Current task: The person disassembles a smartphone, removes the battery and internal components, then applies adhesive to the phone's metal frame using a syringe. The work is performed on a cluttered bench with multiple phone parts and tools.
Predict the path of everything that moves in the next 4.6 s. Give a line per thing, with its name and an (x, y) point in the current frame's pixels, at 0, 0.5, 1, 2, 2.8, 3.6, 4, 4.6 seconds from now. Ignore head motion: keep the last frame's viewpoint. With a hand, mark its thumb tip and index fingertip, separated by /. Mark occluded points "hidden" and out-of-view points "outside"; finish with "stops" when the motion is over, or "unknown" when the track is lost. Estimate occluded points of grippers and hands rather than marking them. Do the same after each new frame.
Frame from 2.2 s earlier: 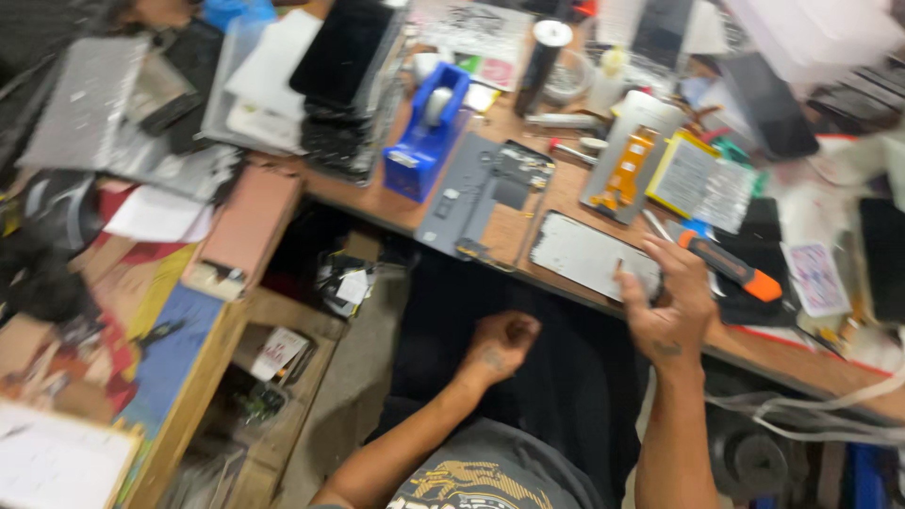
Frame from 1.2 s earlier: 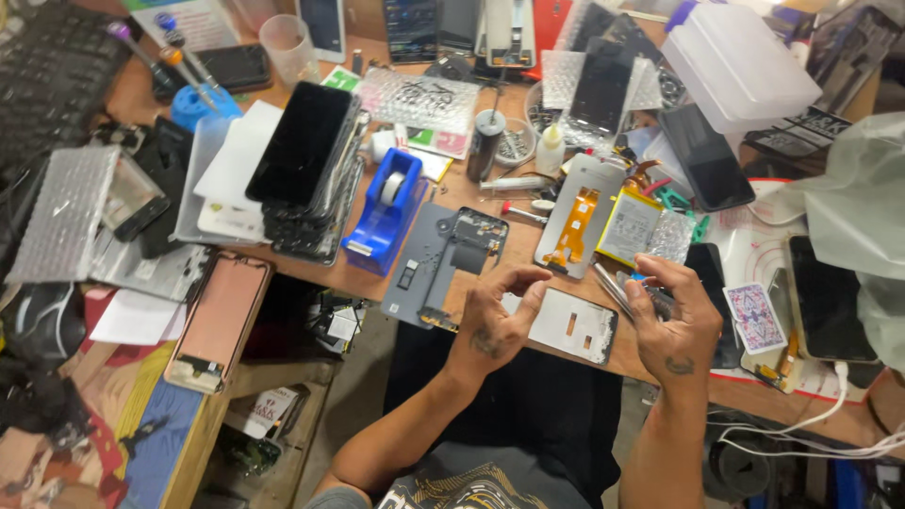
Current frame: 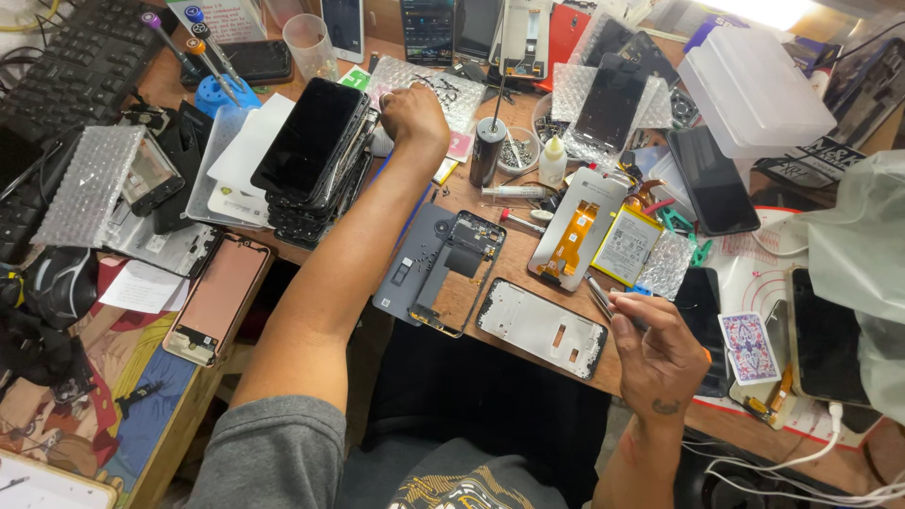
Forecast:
white glue tube: (382, 139) hidden hidden (575, 392) (556, 380) (599, 366) (601, 359) (588, 344)
small white glue cap: hidden hidden hidden hidden (521, 372) (517, 250) stops
left hand: (416, 94)/(407, 88) (427, 84)/(421, 67) (499, 195)/(506, 191) (544, 377)/(552, 372) (529, 363)/(526, 355) (515, 247)/(512, 242) (518, 320)/(503, 265) (515, 344)/(509, 268)
right hand: (616, 317)/(623, 301) (608, 316)/(611, 305) (571, 320)/(602, 279) (569, 407)/(580, 369) (553, 389)/(573, 361) (593, 377)/(610, 348) (592, 366)/(613, 340) (580, 350)/(599, 326)

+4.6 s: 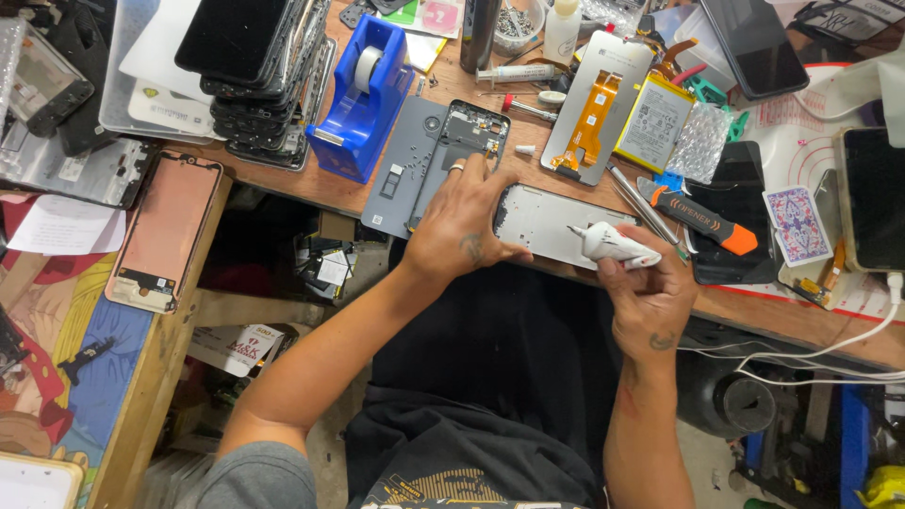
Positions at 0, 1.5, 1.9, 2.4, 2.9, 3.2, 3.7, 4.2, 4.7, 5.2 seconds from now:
white glue tube: (617, 246) (558, 205) stops
left hand: (527, 263)/(514, 177) (518, 256)/(497, 211) stops
right hand: (601, 259)/(621, 230) (543, 206)/(562, 181) (541, 205)/(560, 179) (542, 205)/(559, 178) (542, 204)/(557, 181) (542, 207)/(558, 183) stops

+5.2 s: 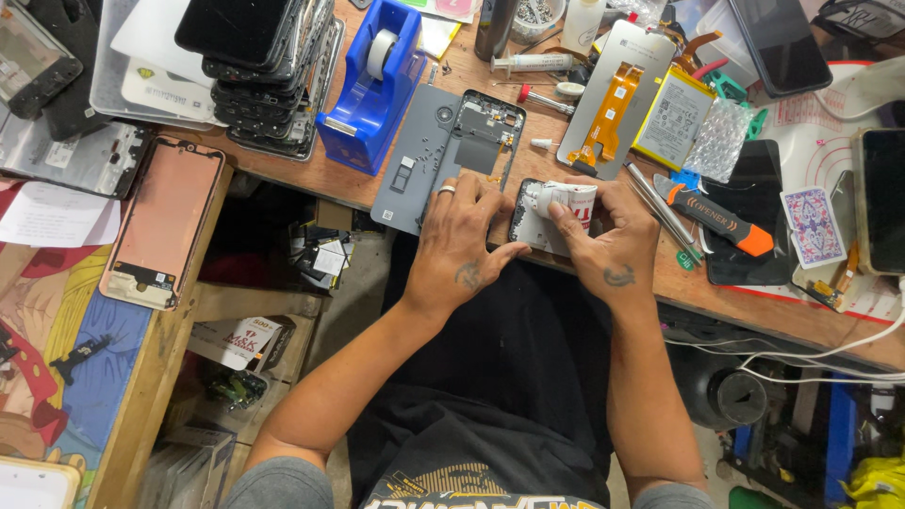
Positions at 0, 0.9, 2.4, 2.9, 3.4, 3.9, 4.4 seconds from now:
right hand: (555, 205)/(569, 184) (553, 214)/(567, 191) (554, 220)/(568, 200) stops

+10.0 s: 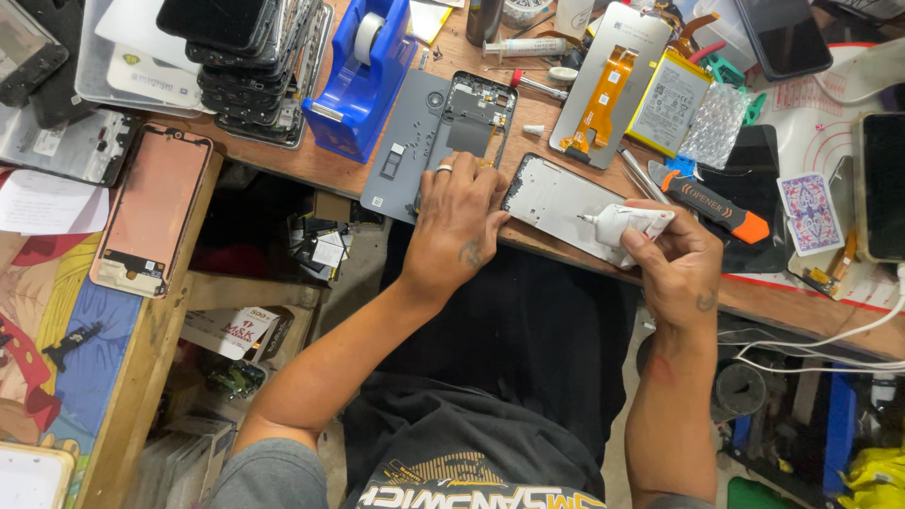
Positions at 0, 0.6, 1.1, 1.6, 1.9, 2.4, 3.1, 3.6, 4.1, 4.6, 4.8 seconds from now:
silver metal phone frame: (573, 209) (567, 219) (589, 230) stops
white glue tube: (631, 225) (637, 223) (659, 222) (578, 204) (573, 203) (568, 203) (570, 202) (571, 199) (571, 201) (578, 190) (575, 188)
left hand: (504, 214)/(502, 191) (524, 274)/(517, 229) (558, 273)/(551, 224) (541, 272)/(535, 214) (542, 278)/(535, 216) (544, 280)/(533, 214) (542, 283)/(531, 215) (541, 283)/(533, 215) (543, 284)/(533, 214) (546, 288)/(531, 221) (543, 292)/(530, 220)
right hand: (630, 235)/(633, 208) (632, 238)/(639, 206) (653, 233)/(661, 203) (564, 211)/(581, 181) (561, 209)/(578, 179) (556, 210)/(573, 180) (555, 208)/(573, 180) (557, 206)/(574, 176) (558, 211)/(574, 179) (568, 204)/(575, 171) (564, 202)/(572, 169)

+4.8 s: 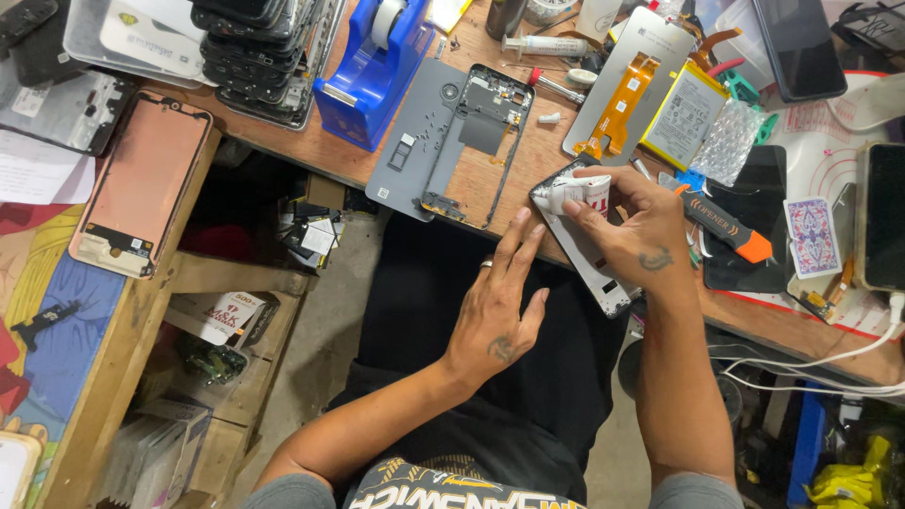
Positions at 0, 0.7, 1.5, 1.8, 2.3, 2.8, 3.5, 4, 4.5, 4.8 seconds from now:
silver metal phone frame: (587, 236) (587, 236) (588, 237) (589, 237) (589, 237) (592, 238) (583, 248) (575, 268) (576, 245) (574, 244)
white glue tube: (581, 194) (583, 192) (583, 193) (584, 191) (585, 193) (609, 197) (639, 253) (658, 278) (653, 262) (672, 259)
left hand: (541, 296)/(535, 223) (543, 295)/(534, 221) (541, 295)/(533, 222) (541, 295)/(534, 222) (540, 296)/(533, 222) (539, 295)/(533, 221) (582, 298)/(552, 258) (529, 272)/(541, 245) (556, 318)/(551, 207) (543, 299)/(552, 212)
right hand: (569, 207)/(580, 174) (571, 205)/(579, 176) (573, 205)/(580, 177) (572, 204)/(579, 177) (575, 205)/(579, 180) (601, 212)/(608, 183) (644, 266)/(643, 234) (665, 289)/(667, 254) (651, 272)/(664, 244) (659, 267)/(686, 247)

